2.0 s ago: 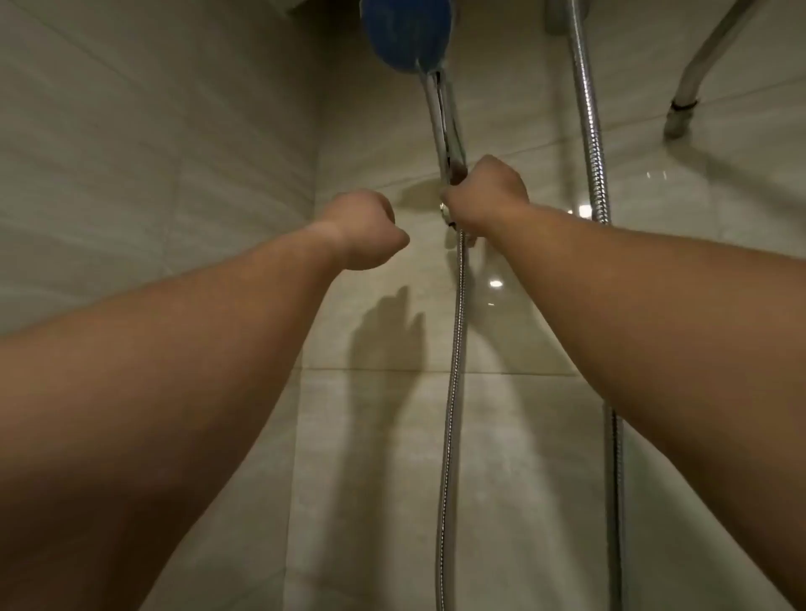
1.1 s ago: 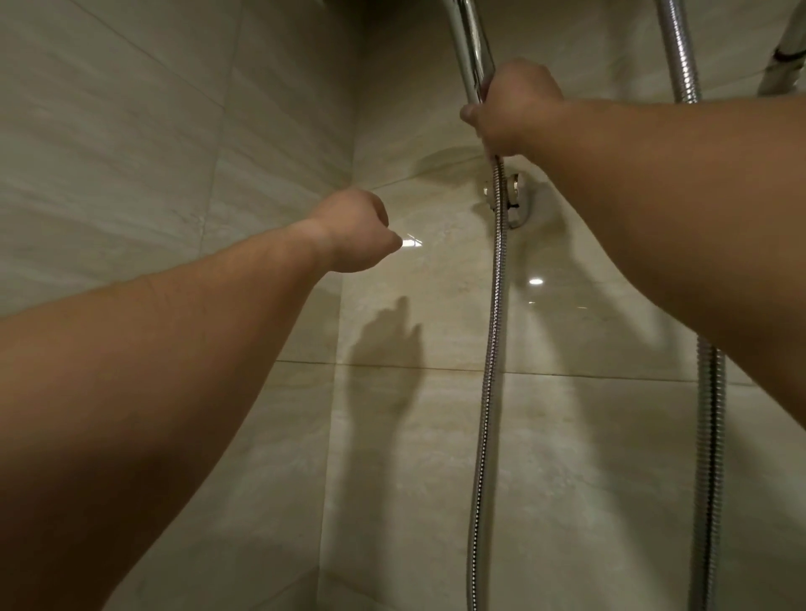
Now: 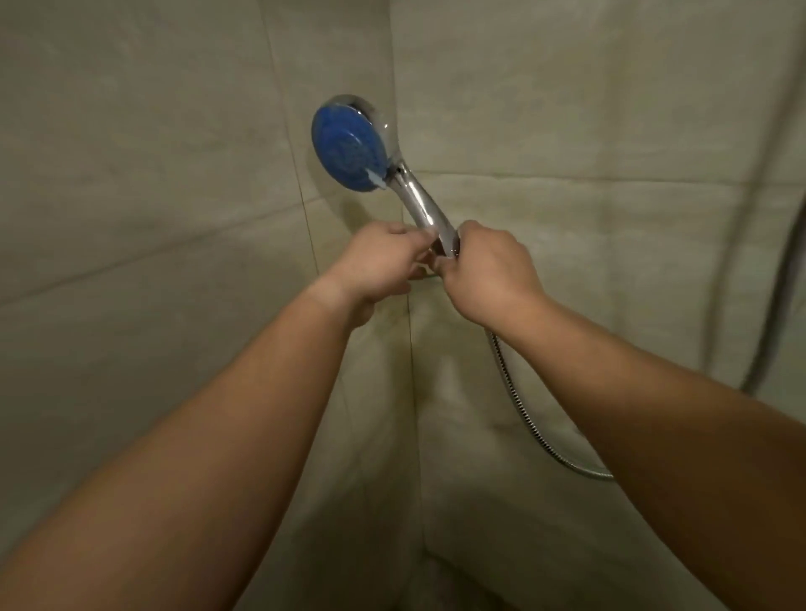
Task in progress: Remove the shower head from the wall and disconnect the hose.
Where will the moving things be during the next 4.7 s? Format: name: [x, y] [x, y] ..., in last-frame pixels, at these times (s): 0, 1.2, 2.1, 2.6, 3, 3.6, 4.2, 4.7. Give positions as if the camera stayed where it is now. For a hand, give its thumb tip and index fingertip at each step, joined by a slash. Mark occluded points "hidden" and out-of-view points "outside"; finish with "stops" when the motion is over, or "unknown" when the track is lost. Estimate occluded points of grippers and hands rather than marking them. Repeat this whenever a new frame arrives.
chrome shower head with blue face: [394, 176] [396, 324] [359, 302] [358, 300] [362, 300] [353, 303] [346, 306] [345, 298]
flexible metal shower hose: [554, 454] [647, 480] [607, 371] [627, 371] [674, 396] [637, 345] [613, 339] [631, 339]
left hand: [436, 227]/[439, 250] [448, 359]/[454, 363] [414, 321]/[417, 321] [413, 320]/[416, 320] [417, 316]/[419, 316] [415, 313]/[408, 311] [404, 313]/[402, 310] [404, 306]/[398, 305]
right hand: [438, 255]/[458, 249] [466, 424]/[478, 427] [455, 345]/[444, 353] [447, 357]/[455, 344] [449, 356]/[459, 340] [453, 334]/[448, 331] [436, 338]/[433, 318] [434, 332]/[424, 312]

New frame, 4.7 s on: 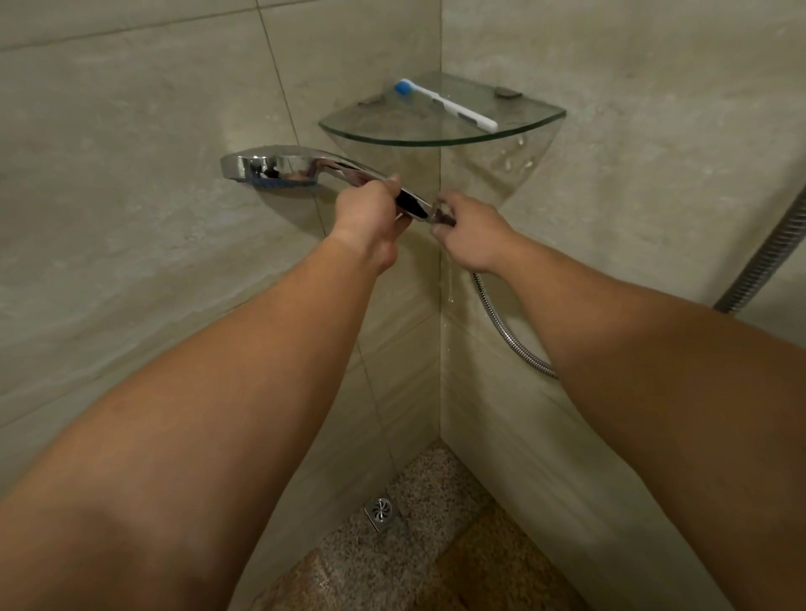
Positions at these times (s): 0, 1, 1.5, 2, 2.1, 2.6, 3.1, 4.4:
chrome shower head with blue face: [321, 164] [327, 159] [317, 152] [318, 156] [317, 158] [307, 152] [310, 158] [333, 174]
flexible metal shower hose: [737, 296] [742, 279] [729, 284] [701, 286] [705, 291] [737, 309] [758, 332] [634, 423]
left hand: [397, 188]/[393, 186] [404, 185]/[399, 185] [395, 181]/[391, 181] [395, 183]/[393, 182] [396, 180]/[392, 180] [386, 178]/[381, 175] [370, 199]/[356, 196] [387, 227]/[377, 220]
right hand: [433, 229]/[432, 203] [441, 229]/[444, 212] [430, 226]/[432, 210] [429, 230]/[438, 212] [431, 231]/[443, 212] [442, 241]/[456, 226] [456, 253]/[468, 241] [532, 351]/[530, 357]

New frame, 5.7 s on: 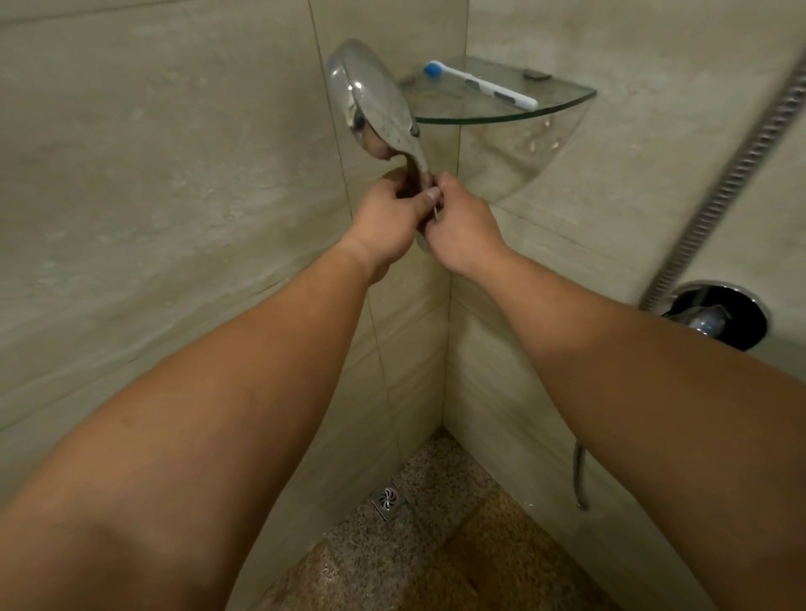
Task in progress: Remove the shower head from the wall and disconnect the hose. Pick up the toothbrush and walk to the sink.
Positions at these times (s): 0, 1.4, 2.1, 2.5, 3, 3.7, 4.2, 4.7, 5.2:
chrome shower head with blue face: [403, 139] [365, 252] [381, 234] [368, 249] [297, 283] outside outside outside hidden
white and blue toothbrush: [481, 84] [481, 84] [481, 84] [478, 82] [436, 64] [219, 519] outside outside outside
left hand: [430, 198]/[427, 186] [373, 295]/[355, 281] [388, 264]/[390, 270] [375, 279]/[381, 284] [310, 310]/[313, 316] outside outside outside unknown
right hand: [420, 206]/[423, 191] [430, 279]/[433, 278] [502, 81]/[514, 57] [499, 91]/[514, 77] [464, 91]/[475, 79] [241, 533]/[227, 540] outside outside outside

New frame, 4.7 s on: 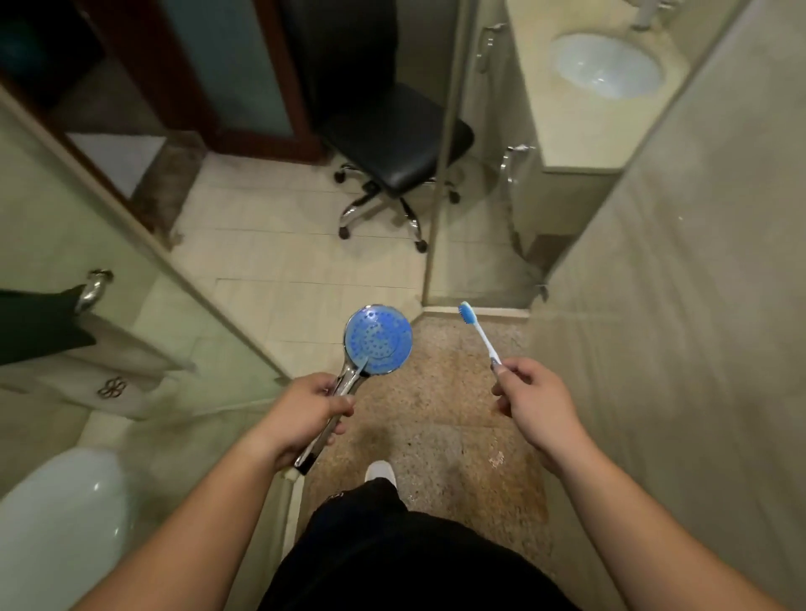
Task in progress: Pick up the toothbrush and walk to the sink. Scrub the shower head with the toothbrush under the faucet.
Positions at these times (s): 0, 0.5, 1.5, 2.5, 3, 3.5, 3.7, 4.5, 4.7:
chrome shower head with blue face: [355, 373] [312, 270] [308, 88] [443, 34] [534, 8] [609, 4] [620, 19] [613, 56] [612, 53]
white and blue toothbrush: [494, 354] [438, 262] [389, 53] [504, 25] [551, 27] [609, 40] [622, 40] [636, 61] [629, 62]
left hand: [347, 405]/[346, 403] [311, 294]/[312, 293] [303, 97]/[304, 100] [428, 38]/[430, 41] [517, 16]/[519, 14] [600, 5]/[595, 13] [614, 18]/[611, 26] [608, 60]/[604, 62] [607, 57]/[603, 58]
right hand: [499, 368]/[490, 373] [443, 273]/[435, 275] [386, 54]/[382, 53] [496, 25]/[492, 23] [542, 27]/[541, 24] [601, 42]/[602, 38] [620, 38]/[618, 38] [633, 59]/[628, 66] [627, 62]/[621, 66]

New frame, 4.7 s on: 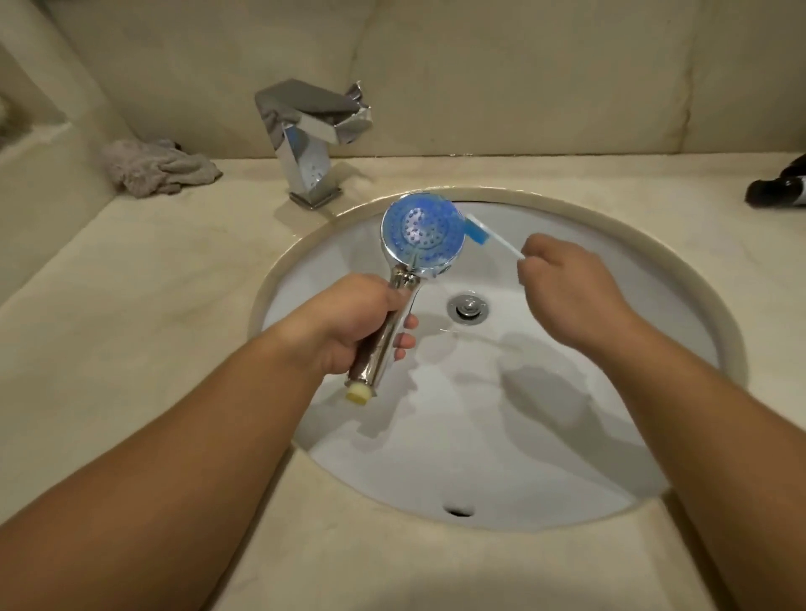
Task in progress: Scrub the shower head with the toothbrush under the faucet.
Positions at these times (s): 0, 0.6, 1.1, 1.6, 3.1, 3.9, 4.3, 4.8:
chrome shower head with blue face: [404, 280] [413, 287] [414, 288] [382, 291] [394, 287] [384, 281] stops
white and blue toothbrush: [521, 258] [536, 281] [527, 287] [487, 266] [467, 266] [484, 247] [470, 241] [468, 240]
left hand: [404, 293]/[406, 303] [412, 305]/[416, 310] [407, 304]/[415, 303] [371, 311]/[378, 314] [386, 281]/[381, 306] [378, 282]/[388, 283] stops
right hand: [532, 263]/[528, 279] [541, 290]/[534, 308] [523, 291]/[528, 314] [484, 261]/[480, 269] [430, 257]/[447, 264] [443, 237]/[443, 240] [423, 228]/[439, 235] [421, 229]/[436, 236]

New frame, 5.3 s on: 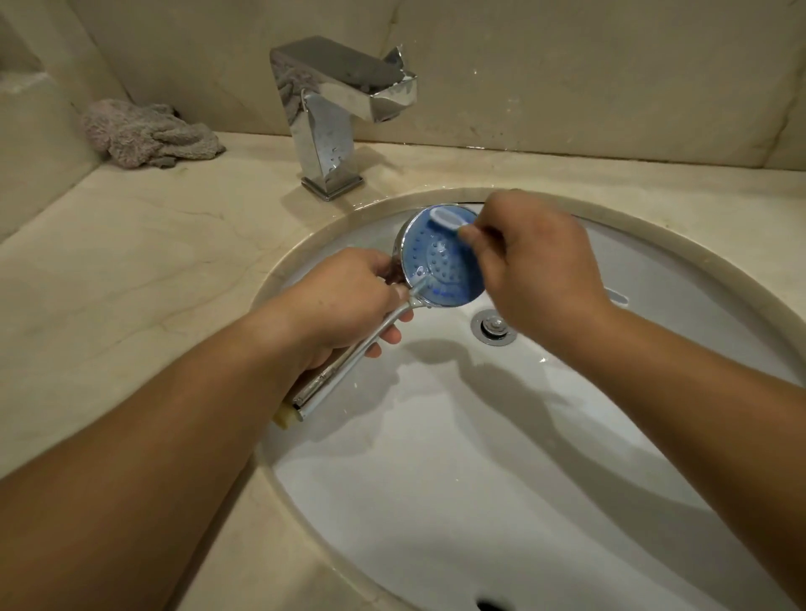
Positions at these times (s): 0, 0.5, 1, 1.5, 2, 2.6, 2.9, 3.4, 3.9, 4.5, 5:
chrome shower head with blue face: [411, 292] [410, 289] [404, 278] [394, 273] [394, 272] [397, 287] [399, 287] [406, 290] [402, 289] [400, 280] [409, 287]
white and blue toothbrush: [523, 256] [506, 275] [520, 278] [538, 266] [536, 247] [519, 263] [516, 272] [514, 269] [536, 250] [537, 250] [517, 249]
left hand: [399, 288]/[417, 292] [399, 285]/[415, 289] [396, 277]/[415, 285] [389, 272]/[410, 279] [387, 270]/[407, 278] [388, 275]/[408, 278] [394, 271]/[409, 277] [401, 277]/[413, 283] [394, 275]/[409, 277] [390, 267]/[405, 268] [405, 272]/[415, 277]
right hand: [467, 223]/[485, 238] [447, 254]/[466, 265] [470, 261]/[484, 268] [492, 243]/[510, 259] [498, 226]/[513, 244] [485, 233]/[501, 251] [470, 243]/[486, 259] [465, 235]/[483, 252] [506, 221]/[521, 240] [509, 223]/[526, 240] [465, 222]/[482, 235]

